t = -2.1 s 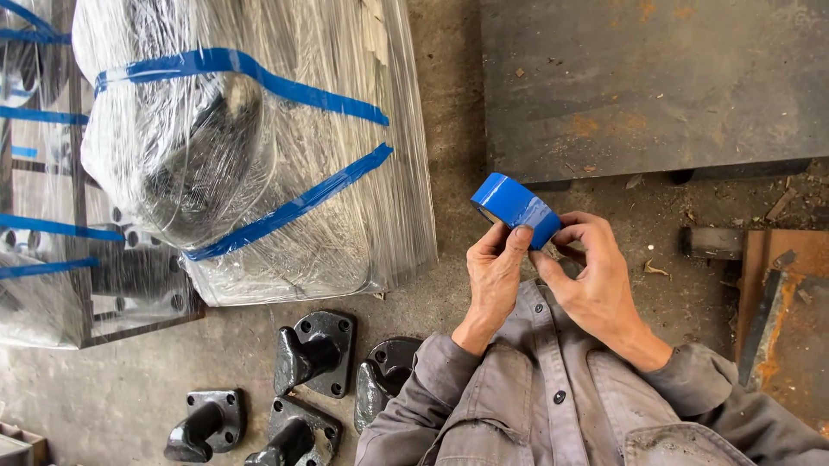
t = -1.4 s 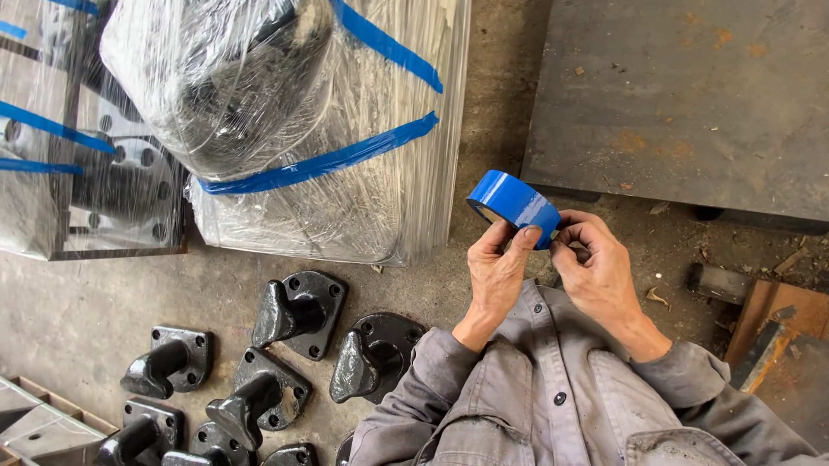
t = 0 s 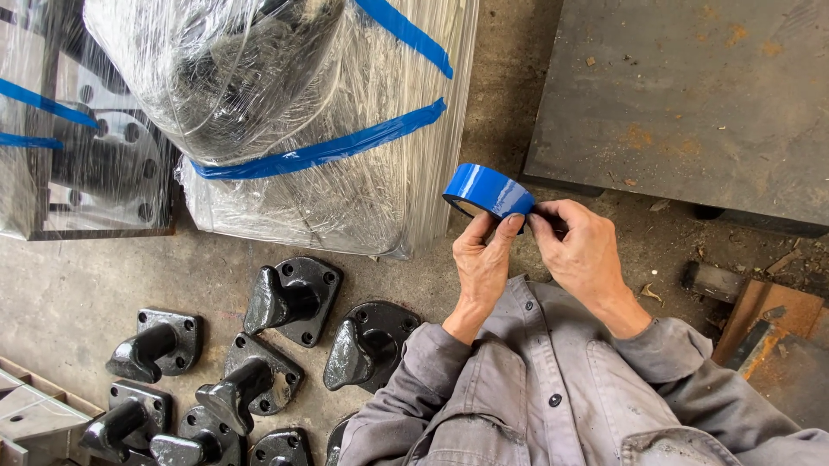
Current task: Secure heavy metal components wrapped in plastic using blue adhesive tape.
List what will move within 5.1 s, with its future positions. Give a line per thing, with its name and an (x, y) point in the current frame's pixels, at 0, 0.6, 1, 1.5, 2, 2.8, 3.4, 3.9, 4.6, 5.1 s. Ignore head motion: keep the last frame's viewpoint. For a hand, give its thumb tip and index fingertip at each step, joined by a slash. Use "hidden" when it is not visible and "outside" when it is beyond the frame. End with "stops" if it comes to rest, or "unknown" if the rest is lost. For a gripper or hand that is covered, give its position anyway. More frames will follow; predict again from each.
left hand: (515, 219)/(516, 212) (503, 217)/(509, 214) (489, 218)/(493, 202) (499, 222)/(502, 210) (507, 226)/(510, 215) (510, 227)/(513, 218) (525, 235)/(520, 225) (513, 229)/(511, 226) (524, 236)/(521, 227) (492, 219)/(500, 211)
right hand: (533, 217)/(537, 211) (533, 219)/(543, 216) (516, 214)/(522, 183) (525, 216)/(530, 207) (528, 221)/(532, 197) (539, 219)/(537, 204) (539, 223)/(545, 219) (540, 225)/(544, 216) (541, 227)/(546, 226) (542, 232)/(542, 231)

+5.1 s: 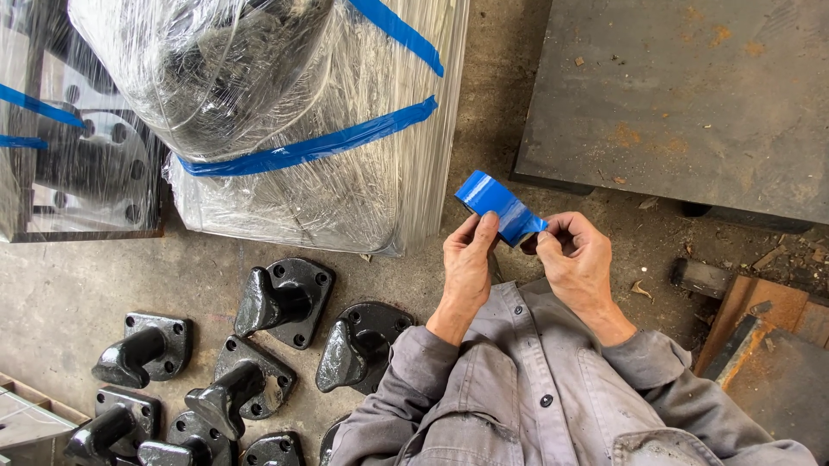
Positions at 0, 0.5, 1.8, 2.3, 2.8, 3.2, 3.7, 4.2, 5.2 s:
roll of blue adhesive tape: (496, 208) (483, 211) (475, 229) (472, 245) (463, 208) (446, 176) (444, 109) (471, 86) (466, 81)
left hand: (493, 220)/(500, 213) (498, 231)/(501, 224) (481, 222)/(476, 220) (470, 232)/(464, 229) (465, 204)/(464, 206) (443, 174)/(448, 175) (438, 110)/(444, 109) (453, 93)/(466, 89) unknown
right hand: (541, 233)/(542, 233) (530, 228)/(523, 241) unknown

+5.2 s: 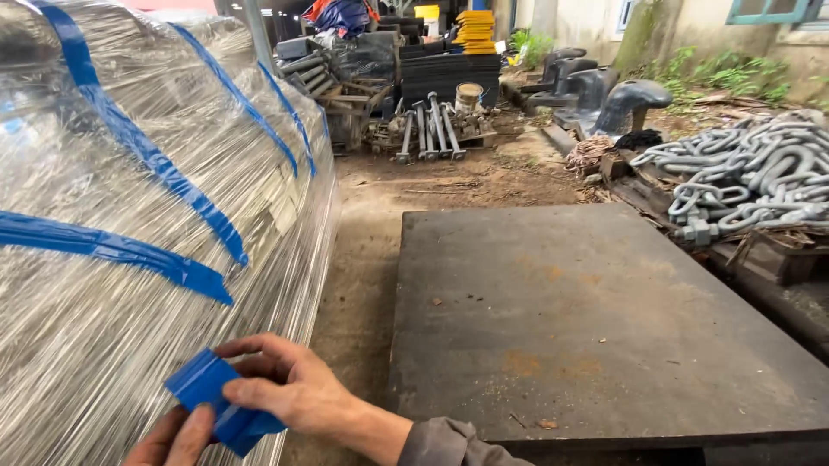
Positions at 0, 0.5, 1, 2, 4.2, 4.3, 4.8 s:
roll of blue adhesive tape: (223, 400) (185, 363) (223, 437) outside outside outside outside
right hand: (233, 389)/(220, 351) (224, 382)/(196, 372) (236, 439)/(222, 431) outside/(281, 449) outside outside outside

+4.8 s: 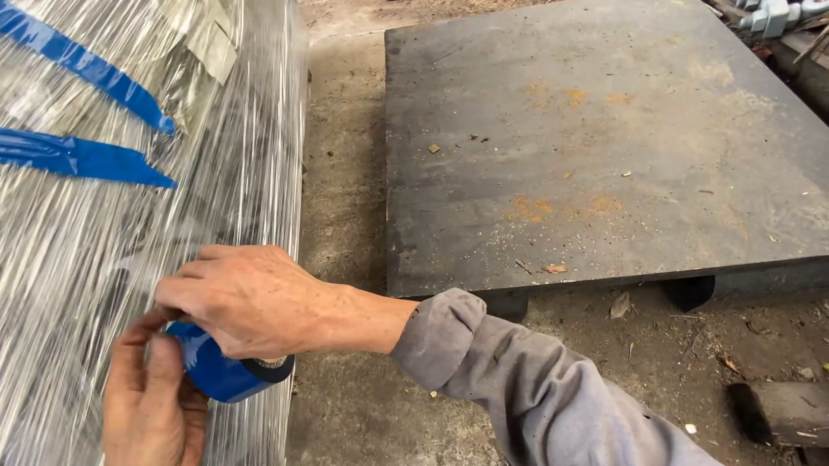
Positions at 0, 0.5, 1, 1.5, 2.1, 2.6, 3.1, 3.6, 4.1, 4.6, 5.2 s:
roll of blue adhesive tape: (231, 356) (225, 371) (219, 368) (215, 367) (209, 363) (200, 351) (201, 313) (203, 318) (217, 297) stops
left hand: (158, 338)/(167, 313) (188, 354)/(179, 328) (170, 341)/(170, 335) (165, 340)/(168, 336) (161, 347)/(156, 322) (144, 394)/(143, 375) (110, 367)/(128, 349) (167, 345)/(153, 328) (190, 336)/(171, 333) (171, 335)/(201, 341) (178, 337)/(198, 339)
right hand: (193, 321)/(181, 309) (191, 347)/(164, 341) (184, 339)/(163, 329) (184, 340)/(178, 322) (162, 362)/(140, 345) (215, 329)/(132, 298) (222, 282)/(142, 250) (200, 303)/(121, 291) (223, 287)/(153, 261) (212, 282)/(150, 257) (225, 272)/(161, 246)

